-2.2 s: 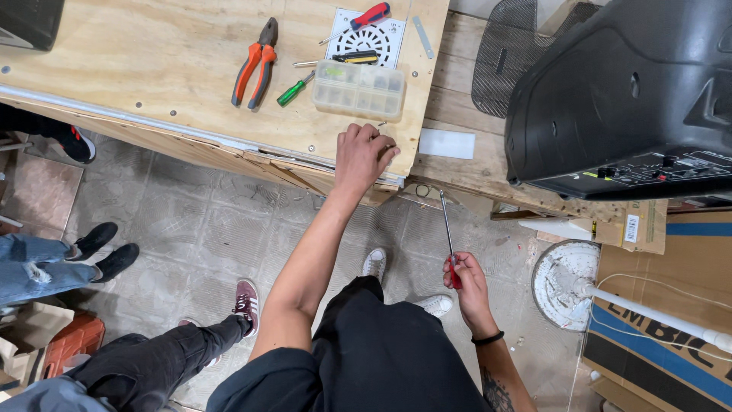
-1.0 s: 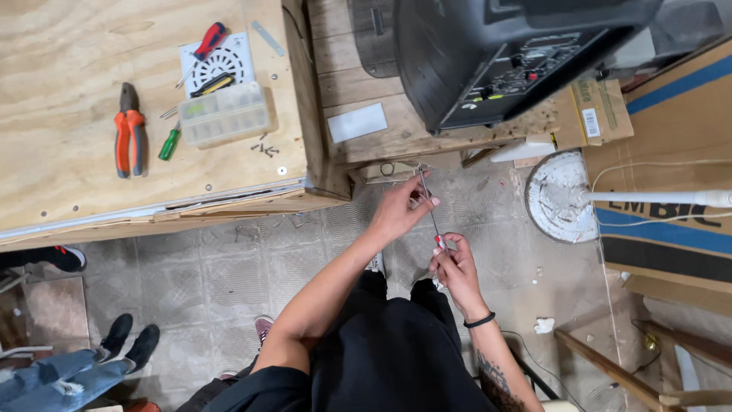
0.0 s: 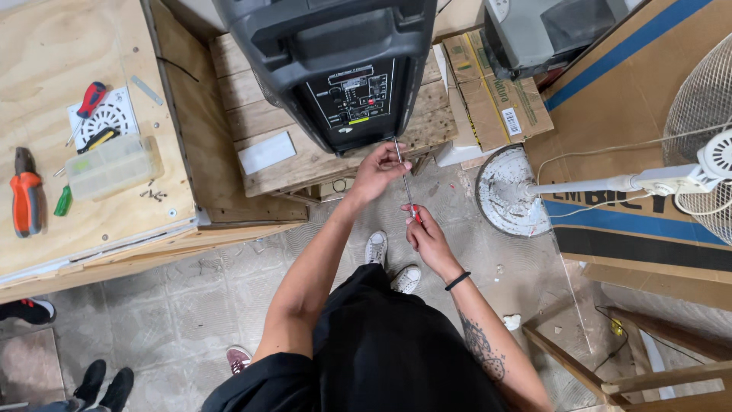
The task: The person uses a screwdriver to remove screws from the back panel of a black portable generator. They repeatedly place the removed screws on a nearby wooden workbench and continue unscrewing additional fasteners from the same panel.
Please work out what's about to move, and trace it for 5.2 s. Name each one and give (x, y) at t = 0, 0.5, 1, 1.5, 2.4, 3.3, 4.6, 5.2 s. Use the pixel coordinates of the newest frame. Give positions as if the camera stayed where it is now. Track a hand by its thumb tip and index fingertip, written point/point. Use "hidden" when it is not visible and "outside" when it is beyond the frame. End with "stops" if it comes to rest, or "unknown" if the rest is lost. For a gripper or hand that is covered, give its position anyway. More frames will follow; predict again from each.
long red-handled screwdriver: (409, 197) (404, 175) (404, 173) (402, 183) (407, 177) (401, 179) (405, 178) (397, 180)
left hand: (411, 166)/(405, 143) (405, 149)/(399, 121) (403, 141)/(398, 115) (400, 136)/(403, 122) (400, 135)/(400, 128) (402, 136)/(399, 126) (395, 114)/(392, 119) (388, 118)/(397, 119)
right hand: (409, 219)/(401, 208) (402, 195)/(394, 185) (403, 193)/(397, 183) (408, 196)/(395, 192) (403, 199)/(411, 193) (418, 191)/(396, 188) (414, 192)/(401, 186) (408, 196)/(390, 192)

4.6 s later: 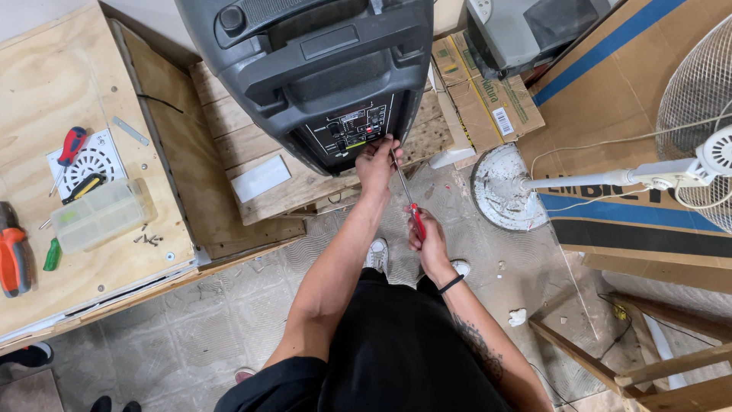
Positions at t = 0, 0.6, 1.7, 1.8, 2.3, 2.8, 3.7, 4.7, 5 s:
right hand: (420, 213)/(405, 207) (414, 217)/(395, 213) (416, 216)/(399, 217) (419, 218)/(396, 220) (413, 218)/(425, 215) (423, 222)/(396, 222) (404, 220)/(413, 214) (412, 215)/(408, 202) (408, 223)/(412, 207)

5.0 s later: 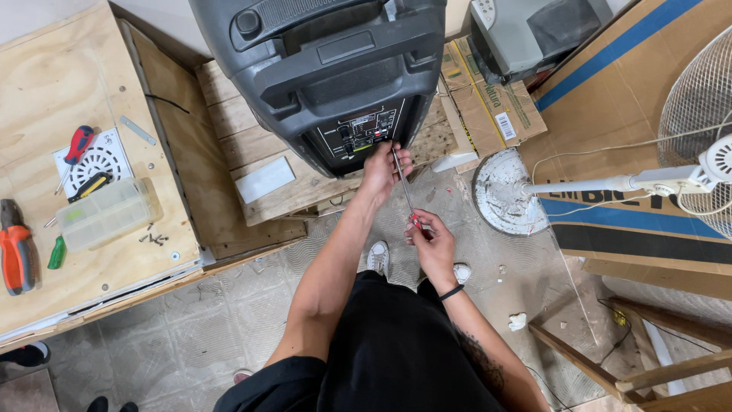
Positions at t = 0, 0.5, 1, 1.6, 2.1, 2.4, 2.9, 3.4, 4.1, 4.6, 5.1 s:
long red-handled screwdriver: (408, 199) (414, 203) (420, 207) (414, 199) (414, 208) (414, 213) (394, 242) (331, 255) (282, 249) (299, 250) (359, 240)
small dark screw: hidden hidden hidden hidden hidden (397, 163) (339, 199) (194, 273) (151, 241) hidden hidden
left hand: (390, 141)/(400, 146) (392, 142)/(399, 146) (384, 144)/(393, 150) (394, 141)/(404, 140) (395, 142)/(406, 147) (394, 152)/(399, 150) (342, 196)/(339, 188) (196, 277)/(194, 270) (155, 250)/(147, 243) (262, 242)/(251, 211) (359, 207)/(358, 181)
right hand: (411, 226)/(415, 209) (415, 227)/(419, 214) (423, 231)/(426, 222) (417, 219)/(419, 210) (418, 230)/(420, 221) (420, 238)/(423, 230) (405, 258)/(402, 246) (338, 266)/(330, 255) (285, 261)/(281, 247) (301, 272)/(303, 246) (361, 255)/(353, 236)

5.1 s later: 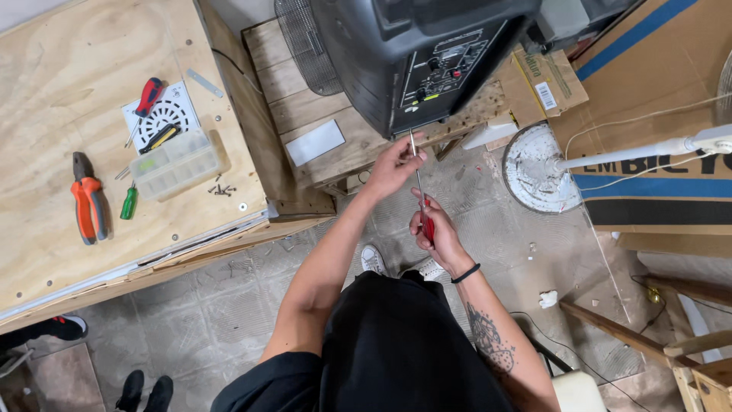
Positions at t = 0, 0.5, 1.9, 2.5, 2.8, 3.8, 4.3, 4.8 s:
long red-handled screwdriver: (421, 192) (423, 171) (418, 174) (421, 169) (420, 165) (428, 162) (426, 163) (424, 158)
left hand: (424, 157)/(422, 131) (414, 131)/(411, 113) (411, 130)/(412, 120) (421, 107)/(424, 107) (420, 103)/(426, 104) (435, 55)/(471, 38) (446, 46)/(485, 21) (493, 32)/(514, 23)
right hand: (424, 206)/(413, 190) (430, 190)/(418, 181) (429, 186)/(408, 187) (425, 192)/(433, 179) (434, 188)/(427, 178) (434, 182)/(438, 167) (437, 180)/(432, 165) (437, 178)/(432, 166)

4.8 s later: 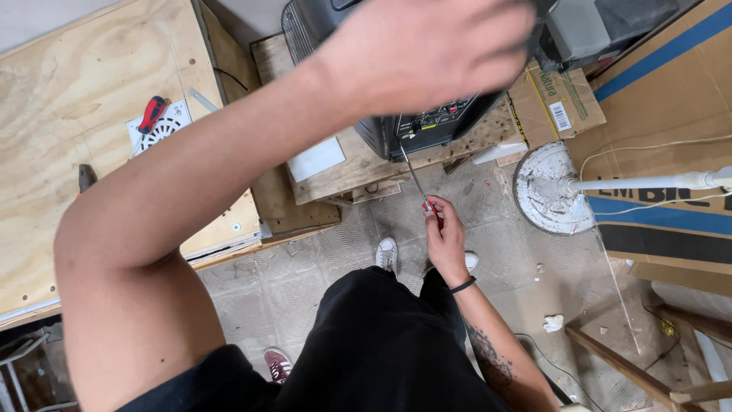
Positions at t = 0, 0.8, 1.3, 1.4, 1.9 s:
left hand: (481, 89)/(502, 83) (443, 114)/(452, 100) stops
right hand: (432, 212)/(428, 198) (425, 213)/(423, 200) (424, 202)/(405, 204) (421, 203)/(416, 201) (421, 207)/(421, 205)

